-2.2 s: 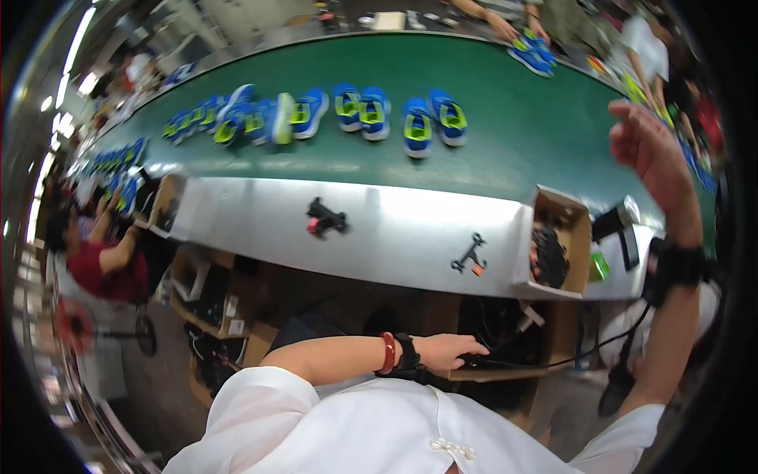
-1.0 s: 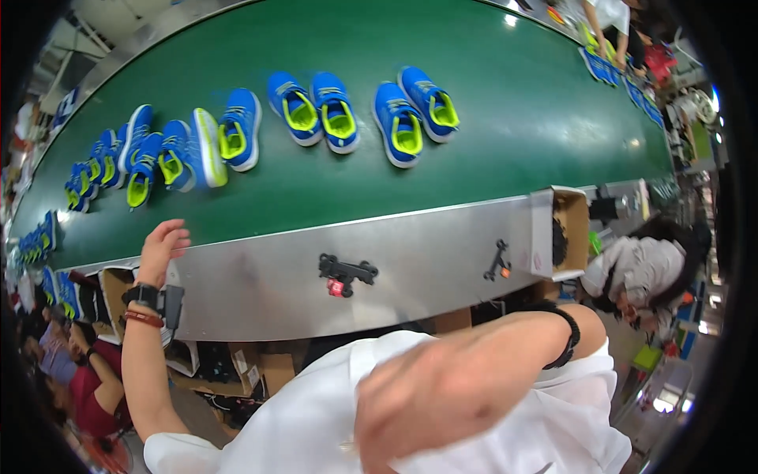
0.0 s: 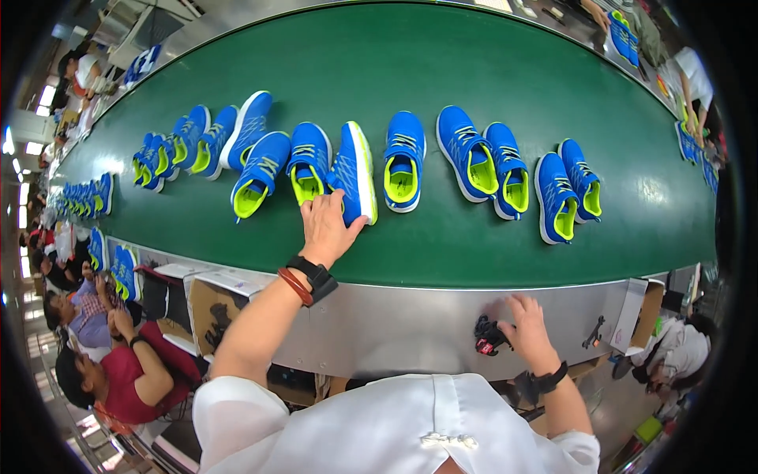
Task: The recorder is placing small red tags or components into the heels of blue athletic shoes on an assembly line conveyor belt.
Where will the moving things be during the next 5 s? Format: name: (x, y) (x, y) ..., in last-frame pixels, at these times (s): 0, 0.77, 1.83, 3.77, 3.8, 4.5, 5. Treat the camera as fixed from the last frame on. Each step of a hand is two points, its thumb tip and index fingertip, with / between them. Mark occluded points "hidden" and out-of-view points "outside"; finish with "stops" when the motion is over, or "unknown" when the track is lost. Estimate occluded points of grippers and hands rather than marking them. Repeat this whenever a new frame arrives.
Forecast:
blue athletic shoe: (580, 180) (580, 180) (580, 182) (576, 171) (583, 173) (662, 200) (649, 201)
blue athletic shoe: (555, 198) (545, 191) (553, 204) (547, 173) (555, 175) (645, 201) (634, 202)
blue athletic shoe: (507, 169) (507, 169) (507, 169) (521, 185) (530, 187) (619, 230) (619, 230)
blue athletic shoe: (467, 152) (467, 152) (467, 152) (490, 159) (500, 162) (611, 200) (611, 200)
blue athletic shoe: (404, 160) (404, 160) (404, 160) (449, 166) (459, 166) (591, 193) (591, 193)
blue athletic shoe: (355, 172) (345, 168) (376, 175) (408, 173) (418, 175) (573, 191) (573, 191)
blue athletic shoe: (309, 164) (302, 162) (330, 160) (366, 168) (378, 170) (568, 176) (553, 178)
blue athletic shoe: (261, 175) (261, 175) (293, 167) (329, 165) (340, 167) (535, 170) (527, 184)
left hand: (361, 218)/(344, 193) (332, 192)/(310, 172) (275, 183)/(270, 164) (347, 194)/(338, 176) (360, 196)/(352, 182) (558, 191)/(544, 189) (376, 222)/(368, 206)
right hand: (501, 328)/(508, 299) (538, 236)/(547, 204) (552, 246)/(566, 208) (560, 215)/(569, 210) (564, 216)/(573, 211) (651, 221)/(658, 213) (525, 336)/(519, 316)

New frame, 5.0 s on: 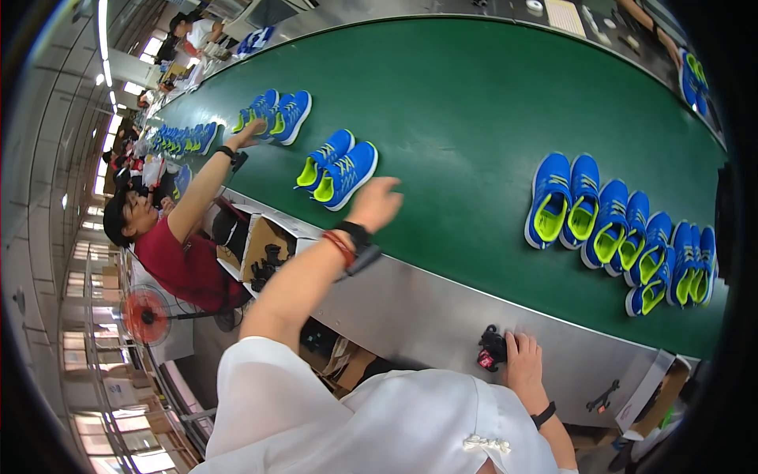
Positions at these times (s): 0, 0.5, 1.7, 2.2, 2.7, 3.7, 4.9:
blue athletic shoe: (348, 175) (348, 175) (348, 175) (480, 210) stops
blue athletic shoe: (324, 160) (324, 160) (324, 160) (449, 194) stops
blue athletic shoe: (290, 116) (348, 135) (324, 149) (423, 155) (435, 150) stops
blue athletic shoe: (271, 116) (291, 114) (295, 152) (376, 171) (393, 157) stops
blue athletic shoe: hidden (271, 116) (271, 116) (271, 116) (340, 178) (372, 176) (373, 176)
blue athletic shoe: hidden (259, 120) (259, 120) (259, 120) (307, 163) (367, 198) (355, 184)
black hanger with red tag: hidden hidden hidden hidden (521, 353) (396, 273) (324, 214)
left hand: (397, 197)/(396, 183) (290, 132)/(295, 130) (306, 172)/(300, 160) (409, 183)/(400, 169) (320, 184)/(325, 172) (341, 227)/(340, 223) (326, 222)/(330, 218)
right hand: (512, 359)/(511, 334) (528, 349)/(525, 320) (472, 332)/(483, 310) (530, 342)/(544, 317) (530, 374)/(535, 349) (418, 294)/(426, 284) (380, 215)/(376, 208)

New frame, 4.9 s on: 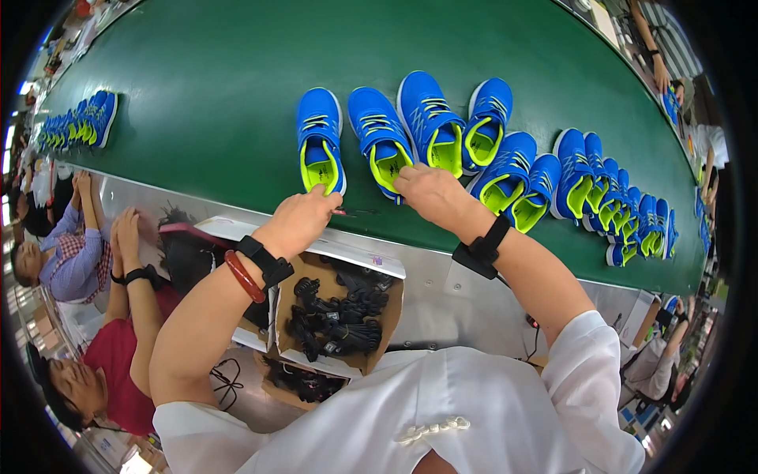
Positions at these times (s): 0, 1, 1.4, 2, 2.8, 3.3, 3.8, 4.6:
blue athletic shoe: (486, 124) (486, 124) (486, 124) (486, 124) (486, 124) (486, 124) (461, 109) (456, 97)
blue athletic shoe: (430, 122) (430, 122) (430, 122) (427, 127) (420, 126) (416, 117) (400, 121) (418, 119)
blue athletic shoe: (380, 140) (354, 103) (358, 110) (336, 105) stops
blue athletic shoe: (320, 141) (303, 111) (311, 103) (292, 115) stops
black hanger with red tag: (349, 213) (332, 179) (360, 191) (341, 189) (314, 185) (314, 185) (314, 185) hidden
black hanger with red tag: hidden hidden hidden (551, 310) (438, 206) (423, 177) (411, 166) (407, 195)
left hand: (327, 213)/(331, 206) (299, 188)/(316, 171) (331, 169)/(343, 160) (396, 173)/(404, 162) (415, 176)/(417, 164) (400, 181)/(421, 165) (377, 178)/(395, 167) (391, 179)/(414, 172)
right hand: (407, 197)/(399, 187) (375, 166)/(364, 138) (573, 251)/(578, 247) (558, 321)/(566, 311) (447, 211)/(442, 218) (450, 165)/(451, 170) (450, 171)/(454, 156) (440, 154)/(442, 149)

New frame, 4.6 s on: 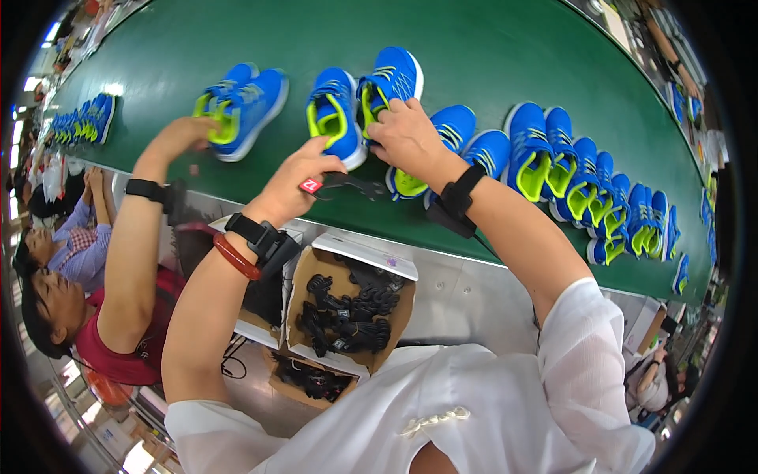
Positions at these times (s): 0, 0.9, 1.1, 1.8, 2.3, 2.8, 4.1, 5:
blue athletic shoe: (480, 164) (480, 164) (480, 164) (441, 162) (446, 152) (462, 158) (437, 151) (456, 153)
blue athletic shoe: (436, 145) (436, 145) (436, 145) (408, 132) (409, 129) (426, 141) (406, 129) (421, 150)
blue athletic shoe: (390, 90) (364, 93) (357, 100) (345, 111) hidden hidden hidden hidden
blue athletic shoe: (335, 116) (303, 122) (305, 108) (320, 92) hidden hidden hidden hidden
black hanger with red tag: (336, 184) (322, 162) (312, 171) hidden hidden hidden hidden hidden
black hanger with red tag: hidden hidden hidden hidden (588, 318) (580, 329) (596, 315) (542, 264)
left hand: (322, 170)/(341, 163) (292, 174)/(305, 165) (286, 174)/(307, 158) (361, 216)/(389, 177) (398, 191)/(396, 172) (410, 210)/(415, 170) (378, 187)/(379, 166) (385, 198)/(394, 184)
right hand: (376, 145)/(378, 140) (360, 158)/(358, 149) (357, 158)/(353, 140) (596, 302)/(597, 298) (585, 322)/(600, 310) (587, 320)/(592, 321) (598, 314)/(612, 292) (550, 257)/(538, 243)

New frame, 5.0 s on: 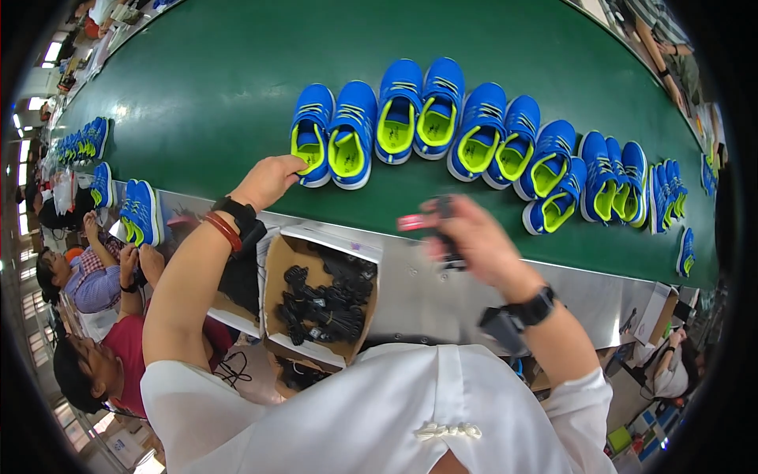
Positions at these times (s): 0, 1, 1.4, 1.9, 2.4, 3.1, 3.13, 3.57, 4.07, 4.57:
blue athletic shoe: (398, 110) (398, 110) (398, 110) (398, 110) (398, 110) (389, 93) (387, 93) (384, 108) (374, 113) (367, 118)
blue athletic shoe: (352, 134) (352, 134) (352, 134) (339, 126) (323, 117) (294, 122) stops
blue athletic shoe: (311, 134) (308, 142) (302, 138) (292, 150) (273, 131) (256, 122) stops
black hanger with red tag: (436, 228) (312, 214) (302, 192) (304, 191) (273, 185) hidden hidden hidden hidden (264, 193)
black hanger with red tag: hidden hidden hidden hidden hidden hidden hidden (567, 299) (517, 268) (389, 195)
left hand: (295, 179)/(303, 167) (309, 188)/(314, 178) (302, 196)/(321, 178) (282, 201)/(299, 193) (266, 188)/(282, 174) (381, 150)/(396, 122) (382, 149)/(393, 123) (357, 166)/(373, 128) (358, 165)/(364, 152) (369, 170)/(369, 160)
right hand: (440, 218)/(431, 206) (324, 202)/(315, 208) (321, 190)/(318, 203) (336, 191)/(338, 181) (325, 170)/(321, 156) (597, 304)/(600, 296) (591, 308)/(594, 298) (575, 312)/(580, 297) (528, 279)/(520, 266) (398, 198)/(394, 204)

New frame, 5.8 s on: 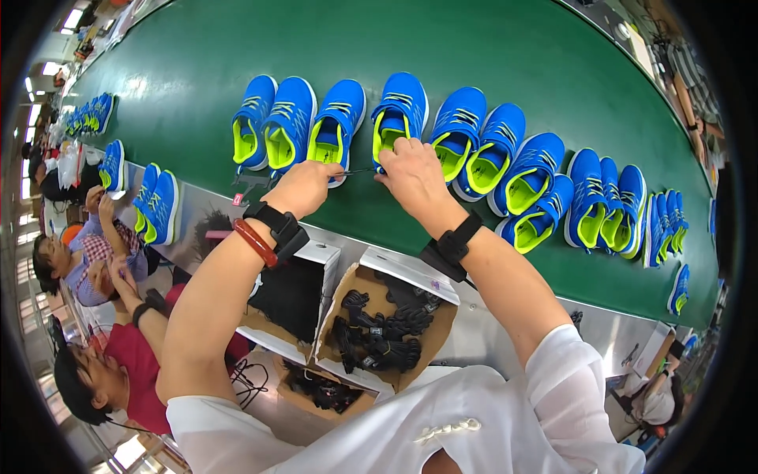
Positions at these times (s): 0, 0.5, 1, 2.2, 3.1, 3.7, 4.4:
blue athletic shoe: (537, 216) (537, 216) (537, 216) (529, 202) (569, 168) stops
blue athletic shoe: (527, 174) (527, 174) (527, 174) (517, 157) (545, 133) (544, 142) (544, 142)
blue athletic shoe: (490, 150) (490, 150) (490, 150) (490, 150) (519, 140) (517, 150) (511, 149)
blue athletic shoe: (455, 133) (455, 133) (455, 133) (455, 133) (455, 133) (455, 133) (419, 140)
blue athletic shoe: (399, 118) (393, 121) (402, 128) (432, 137) hidden hidden hidden
blue athletic shoe: (335, 128) (333, 126) (345, 117) (405, 131) hidden hidden hidden
black hanger with red tag: (358, 172) (343, 182) (330, 200) hidden hidden hidden hidden
black hanger with red tag: hidden hidden hidden (589, 336) (590, 332) (597, 324) (437, 220)
left hand: (322, 181)/(339, 174) (316, 176)/(329, 168) (301, 190)/(334, 174) (475, 235)/(497, 205) (541, 209)/(549, 186) (488, 197)/(502, 184) (415, 198)/(417, 186)
right hand: (386, 176)/(388, 165) (376, 171)/(376, 172) (408, 194)/(406, 176) (592, 345)/(598, 324) (590, 344)/(601, 329) (593, 335)/(597, 336) (452, 226)/(445, 205)

